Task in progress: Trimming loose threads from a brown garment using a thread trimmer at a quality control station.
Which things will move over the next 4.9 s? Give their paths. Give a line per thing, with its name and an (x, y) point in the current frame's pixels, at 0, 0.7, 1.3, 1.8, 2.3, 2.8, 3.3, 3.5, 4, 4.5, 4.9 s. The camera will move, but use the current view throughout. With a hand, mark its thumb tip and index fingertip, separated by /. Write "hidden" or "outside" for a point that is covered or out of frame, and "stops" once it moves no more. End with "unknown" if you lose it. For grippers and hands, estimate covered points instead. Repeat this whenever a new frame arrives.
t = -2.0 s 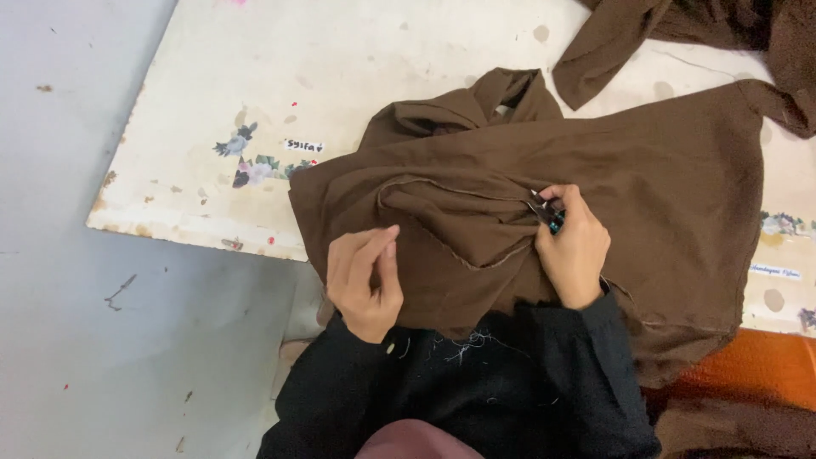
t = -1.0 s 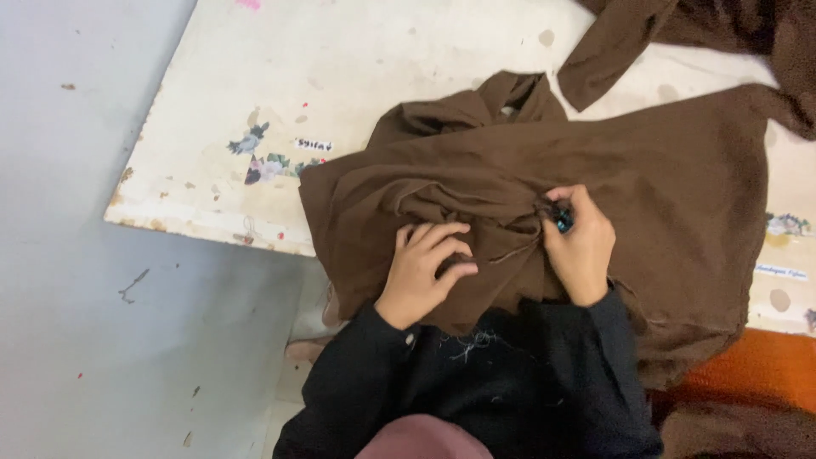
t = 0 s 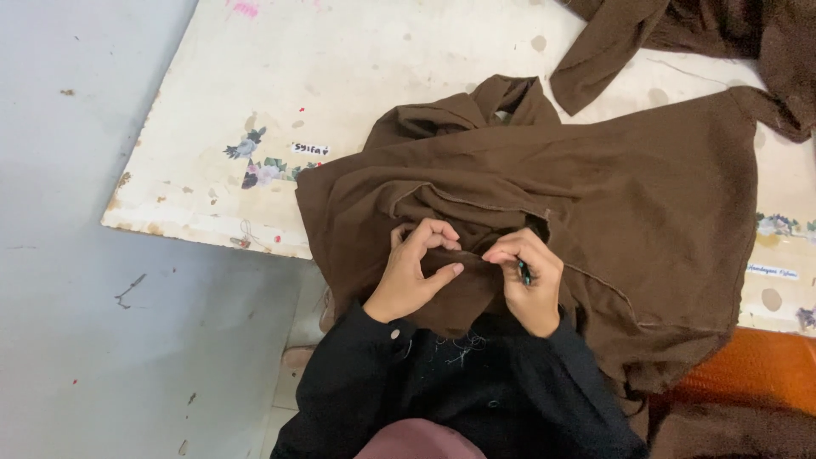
brown button-up shirt: (533, 214) (532, 217) (531, 219) (530, 217) (531, 219) (530, 221) (530, 218) (530, 223) (529, 222) (511, 224) (504, 228)
teal and black thread trimmer: (523, 270) (533, 302) (469, 322) (466, 305) (462, 298) (487, 296) (508, 279) (510, 282) (511, 280) (679, 308) (738, 321)
left hand: (461, 269)/(456, 243) (457, 254)/(468, 263) (425, 274)/(435, 279) (437, 286)/(444, 291) (440, 289)/(446, 293) (415, 293)/(426, 296) (454, 265)/(442, 258) (448, 255)/(448, 266) (444, 274)/(441, 262) (360, 210)/(358, 220) (333, 207)/(344, 217)
right hand: (496, 243)/(486, 259) (498, 271)/(490, 287) (469, 300)/(442, 302) (462, 282)/(445, 291) (459, 285)/(452, 296) (486, 293)/(469, 271) (480, 262)/(472, 261) (480, 262)/(472, 262) (482, 264)/(470, 260) (661, 296)/(676, 278) (715, 298)/(735, 301)

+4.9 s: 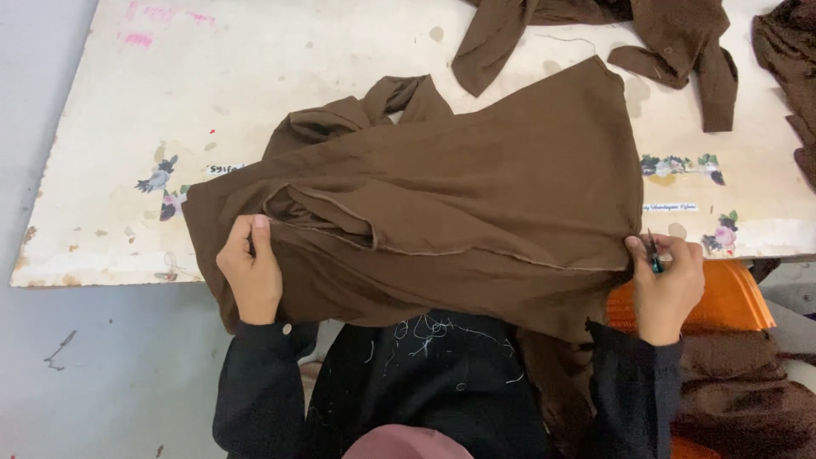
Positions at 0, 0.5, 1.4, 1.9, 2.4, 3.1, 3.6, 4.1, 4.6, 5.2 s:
brown button-up shirt: (431, 210) (434, 219) (442, 223) (441, 232) (443, 239) (443, 230) (447, 225) (445, 230) (444, 230) (439, 231)
teal and black thread trimmer: (654, 256) (678, 251) (495, 284) (506, 266) (557, 249) (561, 299) (518, 305) (503, 295) (482, 288) (504, 271)
left hand: (255, 220)/(271, 228) (276, 235)/(248, 209) (418, 307)/(394, 305) (422, 319)/(386, 309) (342, 263)/(341, 298) (417, 260)/(426, 289) (442, 262)/(438, 287) (436, 261)/(432, 282) (434, 256)/(429, 278) (408, 254)/(439, 280)
right hand: (632, 239)/(649, 239) (667, 236)/(674, 227) (451, 294)/(436, 233) (461, 269)/(467, 277) (511, 262)/(508, 250) (506, 279)/(511, 253) (497, 288)/(483, 303) (480, 298)/(489, 270) (464, 301)/(470, 282) (466, 292)/(466, 231)

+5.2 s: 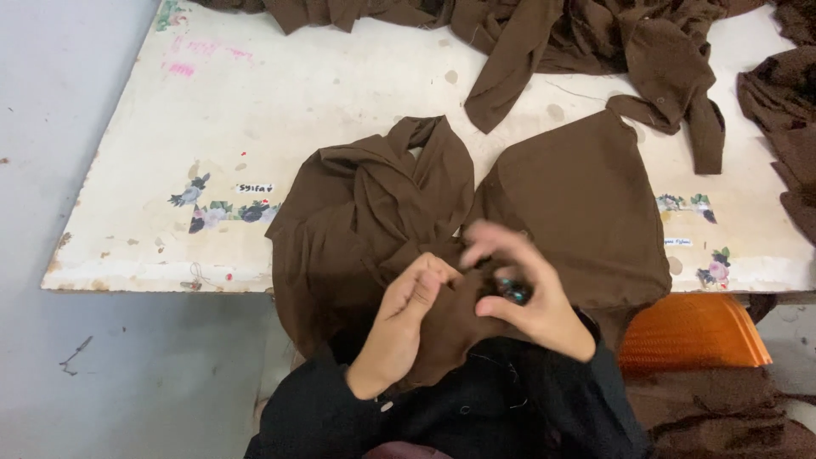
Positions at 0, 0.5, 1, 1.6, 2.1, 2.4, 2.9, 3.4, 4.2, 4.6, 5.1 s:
brown button-up shirt: (456, 249) (451, 266) (445, 272) (439, 264) (443, 266) (447, 267) (425, 265) (417, 122) (388, 152) (382, 148) (393, 153)
teal and black thread trimmer: (513, 289) (587, 267) (665, 265) (631, 246) (667, 236) (667, 235) outside outside (666, 254) (623, 283) (670, 343)
left hand: (430, 267)/(454, 294) (340, 226)/(314, 265) (273, 213)/(253, 258) (221, 190)/(218, 213) (297, 222)/(282, 191) (325, 253)/(297, 215) (295, 180)/(274, 174) unknown
right hand: (477, 307)/(478, 252) (542, 279)/(543, 264) (626, 267)/(626, 255) (604, 252)/(610, 238) (647, 228)/(661, 228) (651, 224)/(670, 227) (811, 204)/outside outside (653, 247)/(669, 254) (596, 264)/(602, 243) (631, 316)/(639, 299)

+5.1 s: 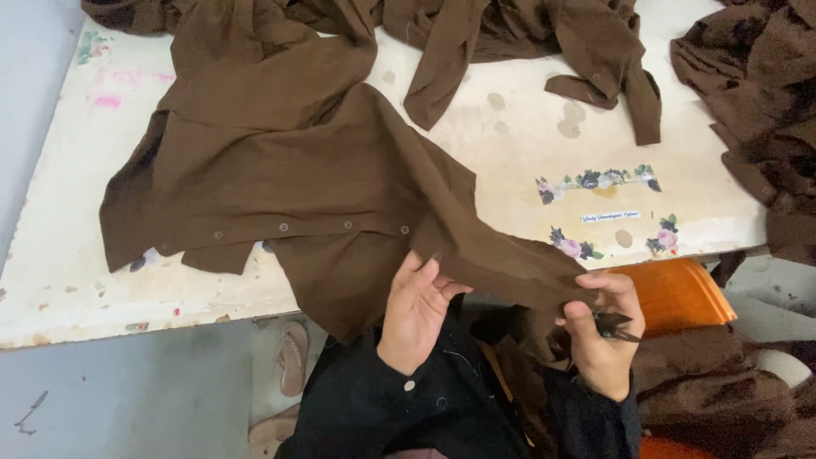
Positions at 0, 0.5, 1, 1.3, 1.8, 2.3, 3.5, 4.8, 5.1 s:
brown button-up shirt: (319, 172) (309, 177) (305, 179) (295, 181) (300, 183) (300, 182) (292, 178) stops
teal and black thread trimmer: (609, 328) (586, 295) (655, 316) (659, 309) (502, 308) (530, 281) (501, 322) (509, 319) (583, 340)
left hand: (435, 266)/(423, 286) (437, 296)/(436, 322) (422, 299)/(419, 317) (389, 296)/(391, 278) (390, 308)/(394, 315) (438, 361)/(437, 368) (450, 315)/(435, 339) (452, 325)/(455, 319) (447, 328)/(456, 343)
right hand: (571, 306)/(580, 286) (559, 272)/(566, 274) (628, 274)/(636, 284) (630, 277)/(636, 276) (482, 290)/(494, 321) (494, 272)/(509, 273) (486, 334)/(502, 306) (492, 337)/(500, 297) (539, 329)/(531, 337)

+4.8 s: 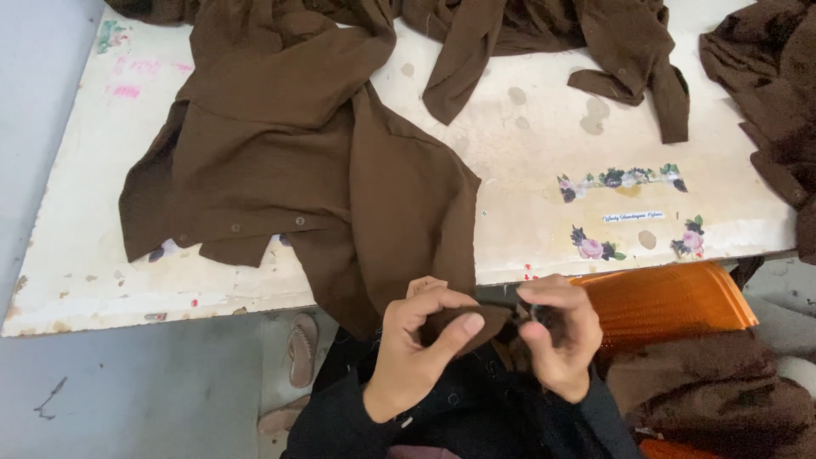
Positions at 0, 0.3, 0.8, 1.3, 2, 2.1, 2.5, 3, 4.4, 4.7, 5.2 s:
brown button-up shirt: (316, 166) (319, 164) (319, 168) (317, 166) (314, 167) (314, 169) (311, 168) (326, 171) (315, 171) (306, 171) (294, 182)
teal and black thread trimmer: (535, 314) (614, 337) (532, 324) (523, 328) (548, 334) (550, 337) (571, 340) (678, 313) (550, 364) (531, 355) (593, 319)
left hand: (477, 318)/(480, 312) (472, 321)/(483, 336) (459, 322)/(480, 343) (448, 314)/(478, 341) (460, 316)/(480, 335) (470, 322)/(488, 323) (480, 314)/(475, 326) (542, 386)/(550, 355) (438, 298)/(442, 284) (397, 279)/(420, 275) (375, 292)/(391, 326)
right hand: (517, 331)/(526, 290) (567, 324)/(559, 332) (510, 334)/(516, 301) (512, 339)/(515, 316) (529, 337)/(542, 319) (514, 345)/(538, 315) (531, 336)/(568, 313) (661, 285)/(656, 298) (503, 339)/(522, 324) (489, 319)/(491, 316) (556, 309)/(557, 310)

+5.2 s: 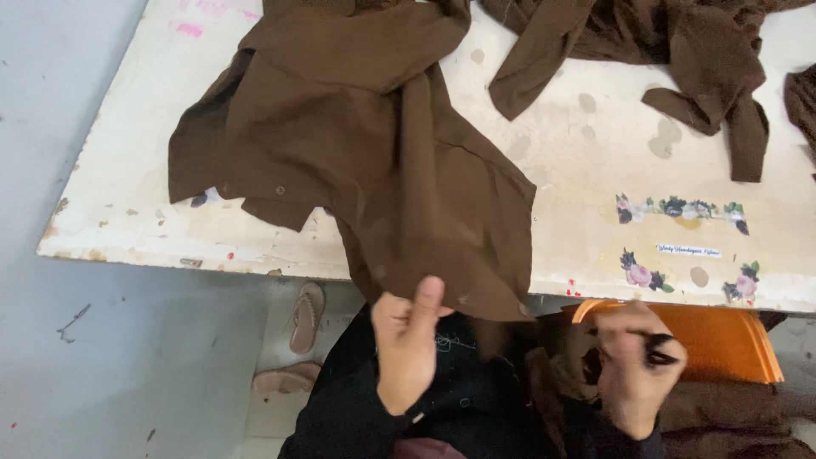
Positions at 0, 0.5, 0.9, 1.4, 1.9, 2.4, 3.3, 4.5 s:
brown button-up shirt: (366, 153) (370, 151) (369, 149) (361, 146) (372, 152) (375, 152) (385, 154) (396, 162)
teal and black thread trimmer: (653, 349) (528, 314) (520, 318) (555, 291) (510, 309) (510, 307) (551, 320) (500, 295)
left hand: (432, 282)/(438, 318) (471, 303)/(475, 287) (469, 302)/(469, 288) (395, 258)/(398, 256) (438, 281)/(442, 263) (447, 285)/(451, 268) (430, 267)/(440, 291) (466, 288)/(473, 289)
right hand: (613, 331)/(612, 333) (505, 316)/(523, 300) (505, 321)/(509, 314) (523, 288)/(542, 269) (484, 315)/(498, 295) (493, 308)/(499, 301) (536, 290)/(524, 281) (496, 294)/(500, 291)

